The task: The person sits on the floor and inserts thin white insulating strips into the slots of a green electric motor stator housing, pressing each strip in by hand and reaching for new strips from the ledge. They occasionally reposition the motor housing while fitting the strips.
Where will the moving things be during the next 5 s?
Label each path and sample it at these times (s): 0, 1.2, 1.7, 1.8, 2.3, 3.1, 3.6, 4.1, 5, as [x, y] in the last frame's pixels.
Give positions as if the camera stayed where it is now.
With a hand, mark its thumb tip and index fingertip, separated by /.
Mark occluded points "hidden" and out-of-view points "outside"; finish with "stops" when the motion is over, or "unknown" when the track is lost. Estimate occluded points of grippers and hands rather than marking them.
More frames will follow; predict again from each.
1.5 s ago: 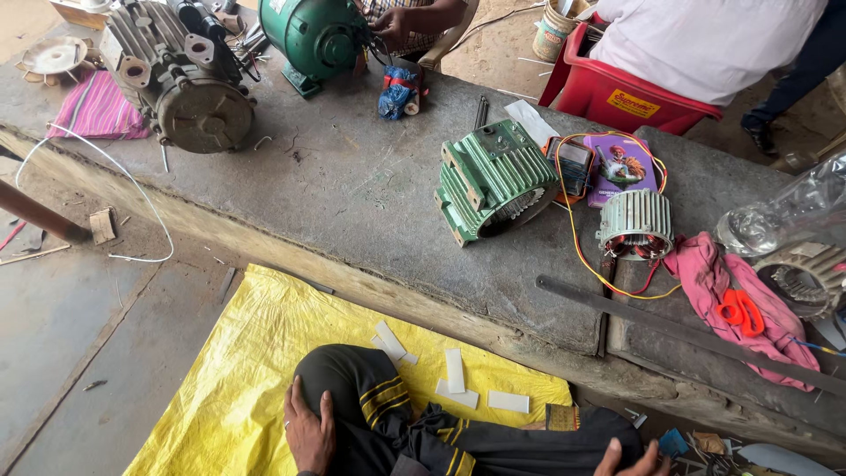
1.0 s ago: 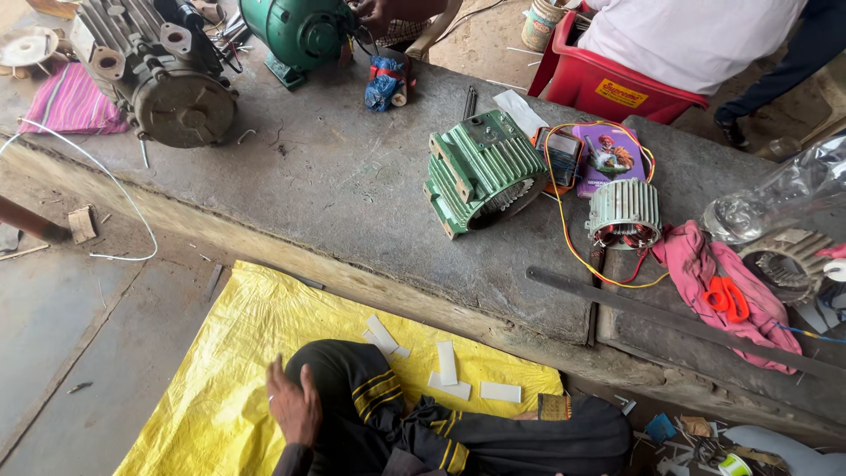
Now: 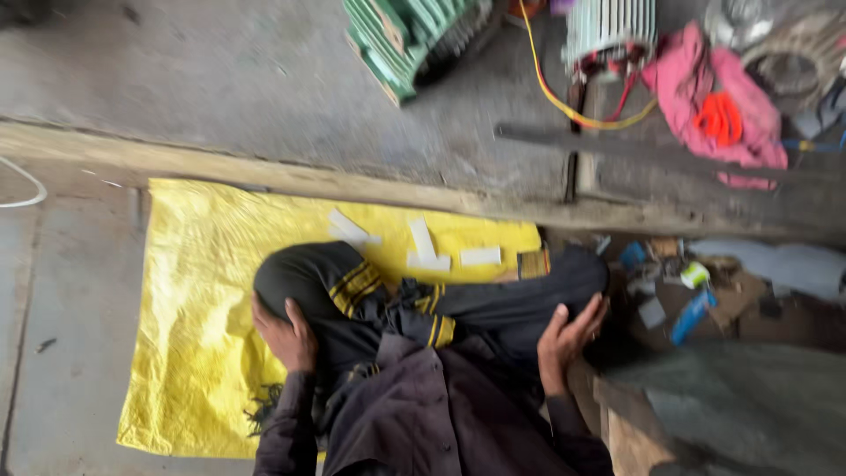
white insulating strip: [481, 257] hidden hidden hidden [461, 244] [436, 262] [430, 273] [463, 134] [458, 155]
left hand: [290, 295]/[251, 288] [302, 281]/[262, 274] [306, 272]/[267, 266] [307, 271]/[268, 265] [350, 268]/[327, 251] [423, 266]/[426, 263] [424, 277]/[423, 273] [465, 152]/[466, 141] [495, 201]/[485, 162]
right hand: [560, 300]/[599, 289] [459, 248]/[461, 240] [462, 258]/[466, 248] [461, 259]/[466, 250] [457, 234]/[461, 230] [438, 263]/[440, 257] [434, 272]/[435, 268] [491, 129]/[498, 107] [489, 151]/[495, 143]

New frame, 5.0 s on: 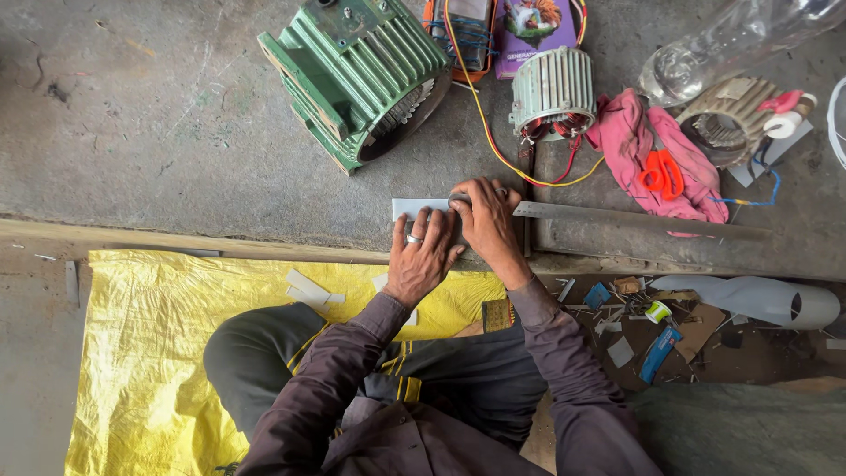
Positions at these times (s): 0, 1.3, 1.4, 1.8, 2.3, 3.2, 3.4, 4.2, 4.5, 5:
white insulating strip: [420, 208] [423, 202] [423, 202] [427, 193] [429, 190] [430, 182] [432, 174] [433, 218] [439, 233] [433, 211]
long dark metal blade: [611, 218] [614, 214] [615, 214] [613, 211] [615, 205] [610, 196] [611, 195] [611, 205] stops
left hand: [462, 247]/[449, 209] [471, 260]/[442, 205] [471, 260]/[443, 205] [469, 248]/[444, 194] [467, 245]/[451, 200] [471, 235]/[457, 191] [471, 227]/[458, 183] [427, 223]/[421, 213] [437, 241]/[432, 228] [415, 214]/[414, 211]
right hand: [452, 199]/[457, 191] [456, 208]/[458, 200] [455, 210]/[458, 202] [458, 202]/[460, 195] [459, 195]/[464, 190] [452, 166]/[456, 156] [455, 170]/[455, 162] [446, 226]/[454, 211] [448, 230]/[452, 225] [454, 220]/[457, 209]

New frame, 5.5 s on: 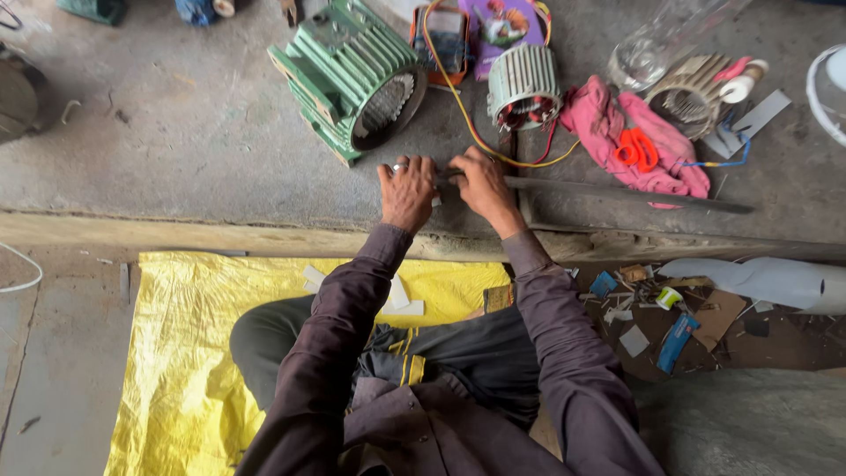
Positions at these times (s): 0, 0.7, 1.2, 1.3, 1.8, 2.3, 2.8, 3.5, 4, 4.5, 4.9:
left hand: [433, 190]/[426, 177] [462, 247]/[447, 203] [470, 258]/[454, 212] [471, 258]/[454, 212] [469, 244]/[453, 200] [468, 242]/[445, 194] [469, 243]/[446, 195] [470, 241]/[446, 191] [472, 243]/[449, 193] [473, 238]/[451, 189] [475, 232]/[459, 186]
right hand: [449, 177]/[448, 163] [452, 196]/[447, 183] [456, 202]/[452, 190] [456, 201]/[451, 189] [460, 186]/[455, 174] [458, 192]/[454, 184] [461, 199]/[456, 190] [458, 186]/[459, 173] [462, 200]/[460, 190] [466, 189]/[462, 180] [460, 167]/[457, 157]

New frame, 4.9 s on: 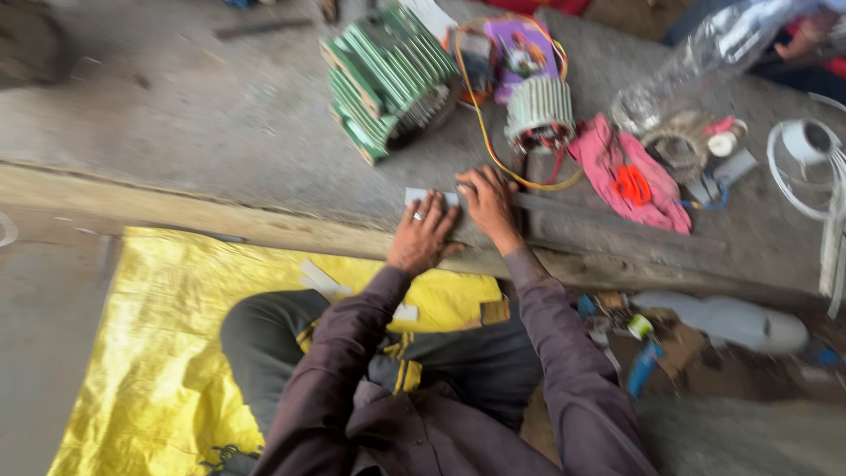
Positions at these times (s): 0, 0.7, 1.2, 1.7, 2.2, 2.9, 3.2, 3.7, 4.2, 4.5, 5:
white insulating strip: [431, 197] [454, 219] [460, 230] [458, 231] [453, 249] [428, 269] [427, 279] [428, 274] [418, 281] stops
left hand: [465, 247]/[455, 202] [453, 212]/[451, 208] [446, 251]/[443, 241] [429, 248]/[431, 235] [422, 254]/[427, 247] [403, 266]/[409, 262] [420, 283]/[422, 274] [412, 278]/[404, 247] [397, 275]/[385, 238] stops
right hand: [459, 184]/[457, 174] [491, 208]/[495, 197] [483, 221]/[479, 222] [483, 231]/[480, 227] [482, 237]/[477, 231] [458, 287]/[451, 274] [433, 294]/[428, 277] [423, 293]/[419, 269] [423, 307]/[426, 279] stops

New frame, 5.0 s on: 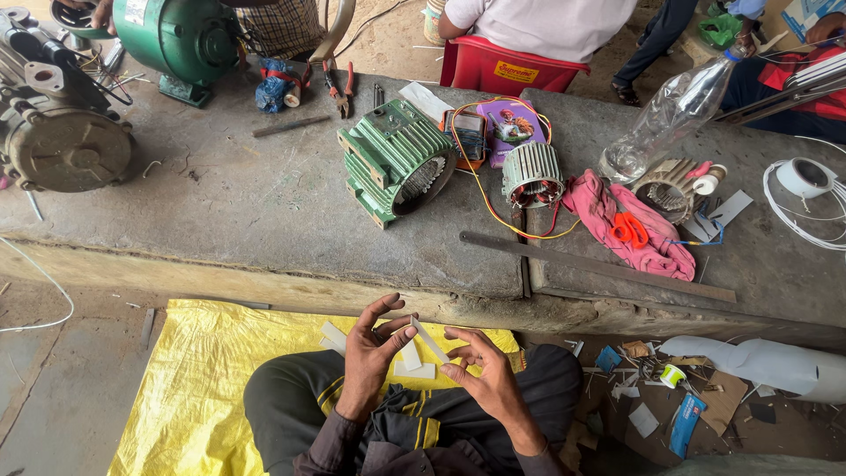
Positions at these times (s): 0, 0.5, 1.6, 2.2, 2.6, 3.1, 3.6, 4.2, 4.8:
white insulating strip: [430, 341] [438, 350] [402, 371] [376, 361] [374, 348] [385, 340] [403, 334] [415, 335] [427, 294]
left hand: [410, 331]/[396, 297] [426, 336]/[410, 289] [397, 353]/[394, 315] [357, 342]/[347, 305] [354, 328]/[344, 296] [368, 331]/[349, 295] [389, 341]/[382, 312] [412, 343]/[410, 327] [401, 305]/[397, 286]
right hand: [442, 368]/[447, 330] [441, 385]/[425, 334] [397, 400]/[396, 334] [781, 254]/[754, 190] [819, 290]/[804, 229] [370, 356]/[379, 322] [400, 349]/[406, 328] [413, 347]/[415, 330] [433, 304]/[432, 293]

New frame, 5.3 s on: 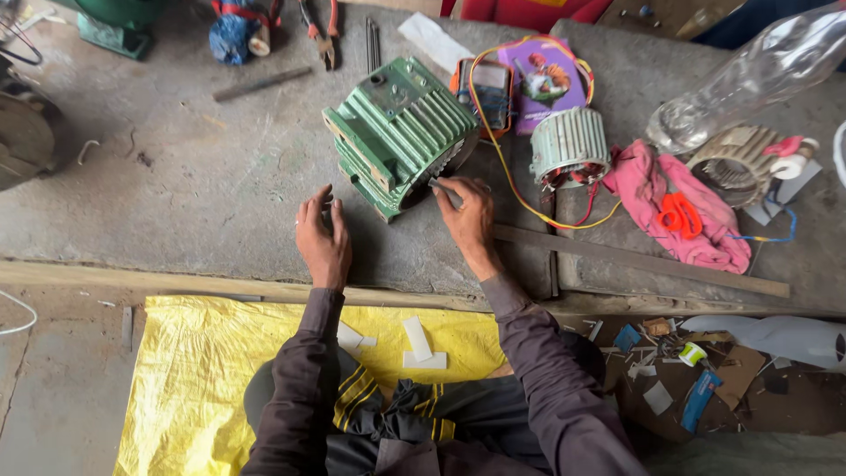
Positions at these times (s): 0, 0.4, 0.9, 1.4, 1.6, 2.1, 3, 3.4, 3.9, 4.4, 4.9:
white insulating strip: [435, 182] [438, 184] [435, 186] [438, 183] [439, 186] [438, 183] [450, 189] stops
right hand: [437, 189]/[441, 181] [438, 185]/[442, 182] [432, 194]/[440, 185] [438, 193]/[443, 185] [441, 188]/[444, 184] [437, 185]/[444, 180] [440, 193]/[453, 171] [437, 194]/[459, 162] [451, 197]/[462, 184] stops

